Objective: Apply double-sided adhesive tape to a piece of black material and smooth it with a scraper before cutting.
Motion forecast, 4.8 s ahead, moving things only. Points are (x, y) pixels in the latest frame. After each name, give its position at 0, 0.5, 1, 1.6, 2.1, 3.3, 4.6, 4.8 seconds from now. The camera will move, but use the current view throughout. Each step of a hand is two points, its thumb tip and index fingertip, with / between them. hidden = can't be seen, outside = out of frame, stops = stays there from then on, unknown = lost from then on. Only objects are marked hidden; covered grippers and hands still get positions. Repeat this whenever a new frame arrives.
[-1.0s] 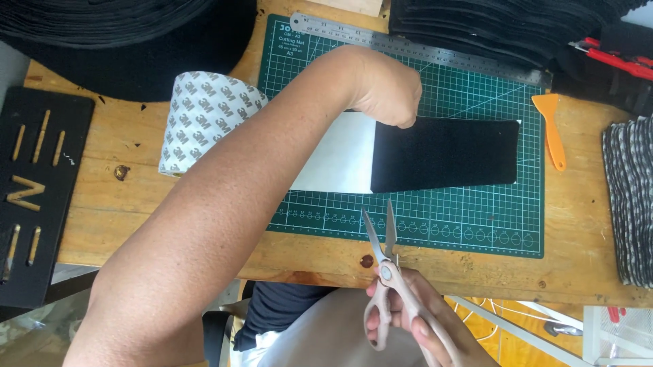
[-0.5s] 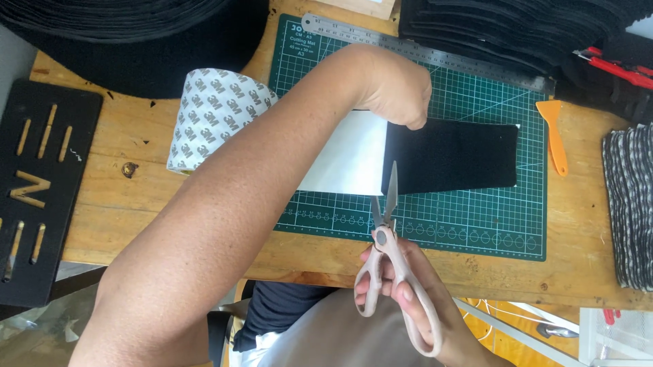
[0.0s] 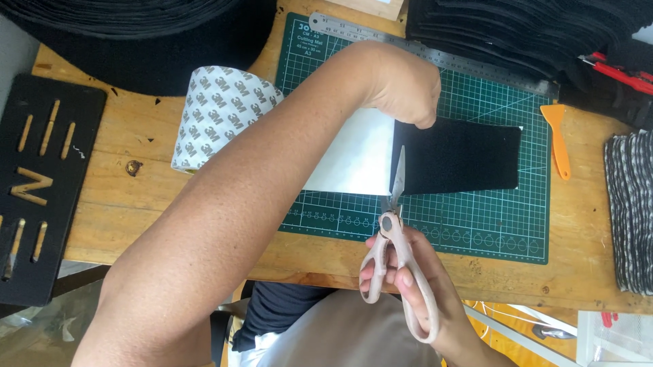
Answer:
left hand: (426, 123)/(411, 127) (425, 123)/(425, 121) stops
right hand: (402, 274)/(374, 238) (400, 270)/(377, 232) (400, 270)/(379, 227) (396, 266)/(380, 227) (394, 265)/(378, 228) (397, 260)/(377, 230) (396, 255)/(380, 225) (394, 253)/(376, 230)

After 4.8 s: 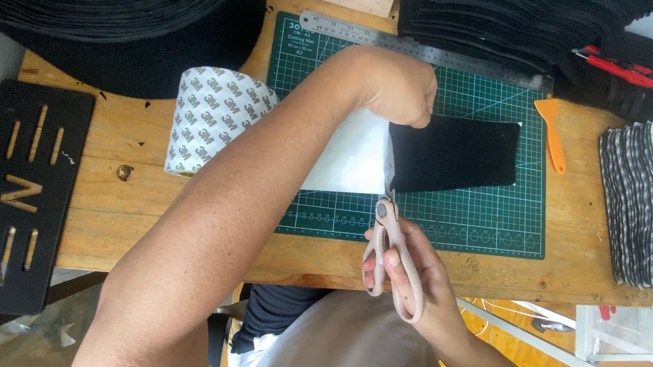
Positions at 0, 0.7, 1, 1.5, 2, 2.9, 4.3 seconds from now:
pale pink scissors: (387, 216) (388, 215) (389, 211) (388, 206) (389, 199) (391, 191) (392, 179)
left hand: (420, 121)/(422, 122) (420, 120)/(410, 126) (423, 119)/(411, 125) (423, 121)/(403, 122) (421, 120)/(403, 120) (424, 117)/(416, 124) (434, 121)/(424, 120)
right hand: (388, 253)/(371, 230) (389, 251)/(377, 220) (392, 245)/(371, 226) (388, 240)/(372, 216) (386, 232)/(374, 218) (390, 224)/(381, 207) (387, 209)/(382, 199)

